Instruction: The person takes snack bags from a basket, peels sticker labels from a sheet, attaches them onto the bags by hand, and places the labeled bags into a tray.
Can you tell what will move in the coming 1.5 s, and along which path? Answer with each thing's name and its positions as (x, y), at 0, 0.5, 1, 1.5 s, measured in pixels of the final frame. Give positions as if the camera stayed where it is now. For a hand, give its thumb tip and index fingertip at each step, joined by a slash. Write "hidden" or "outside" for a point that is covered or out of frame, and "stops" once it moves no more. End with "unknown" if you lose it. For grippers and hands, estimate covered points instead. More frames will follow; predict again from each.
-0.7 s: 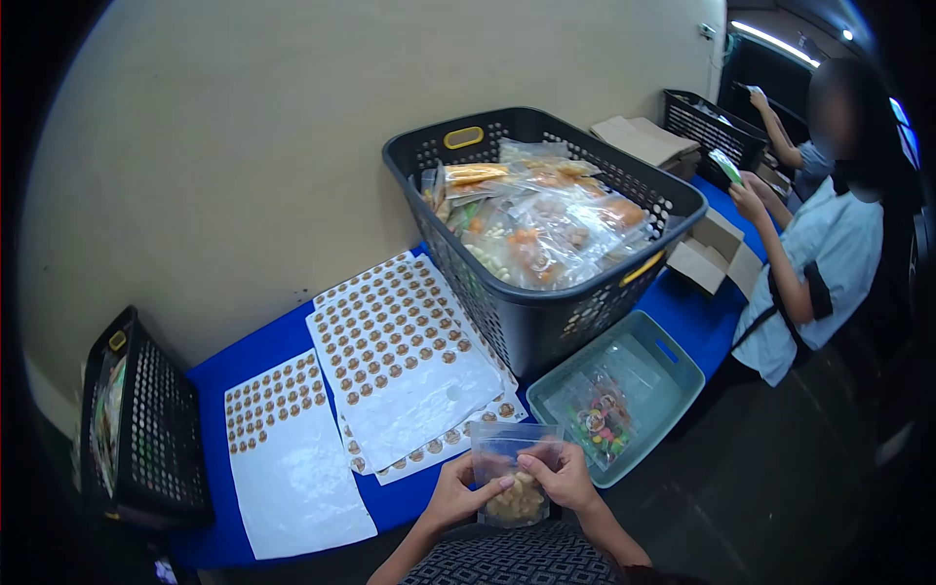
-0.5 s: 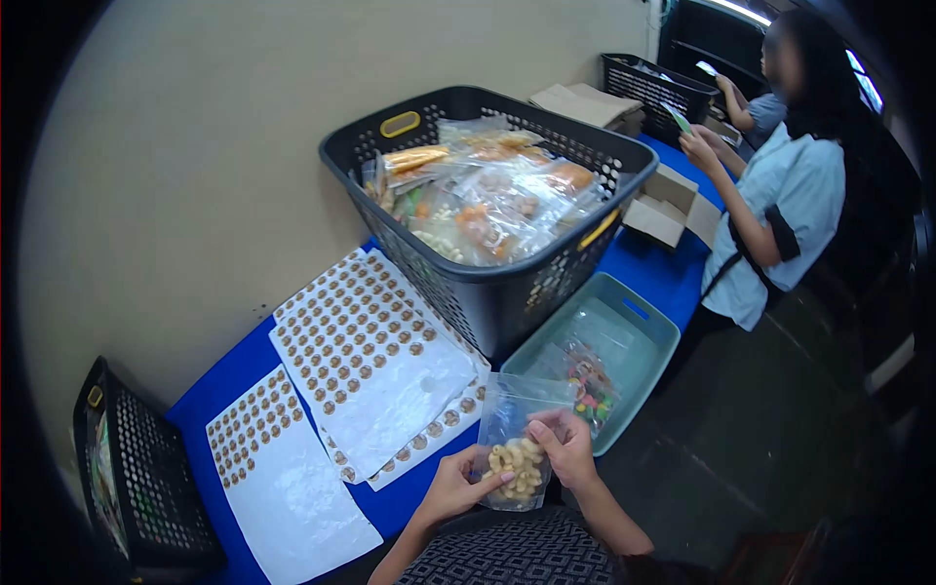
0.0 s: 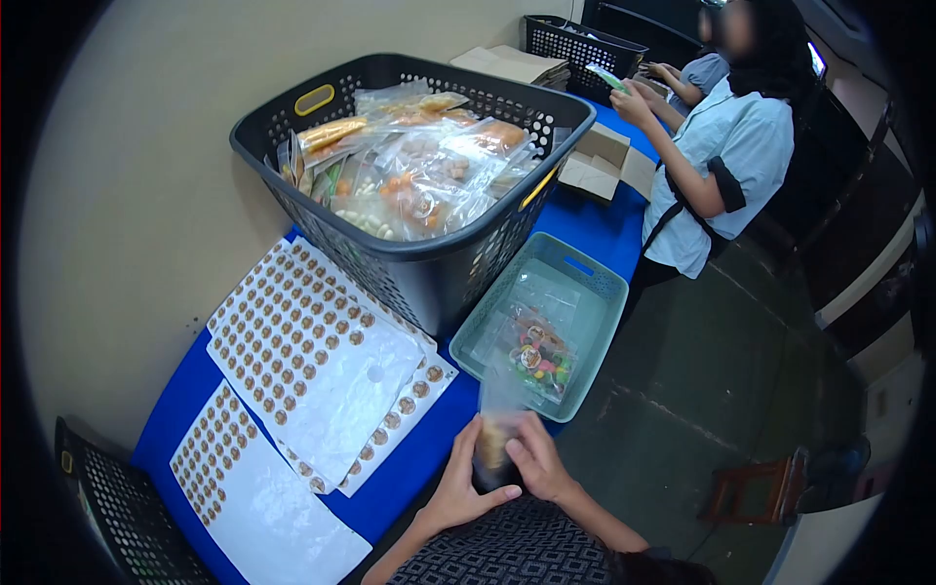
clear bag of pale nuts: (497, 431) (501, 408) (559, 318) (548, 293)
left hand: (519, 488)/(479, 421) (499, 415)/(496, 413) (540, 372)/(520, 361) (523, 390)/(499, 381)
right hand: (506, 445)/(499, 421) (507, 406)/(511, 390) (564, 303)/(564, 304) (553, 291)/(556, 269)

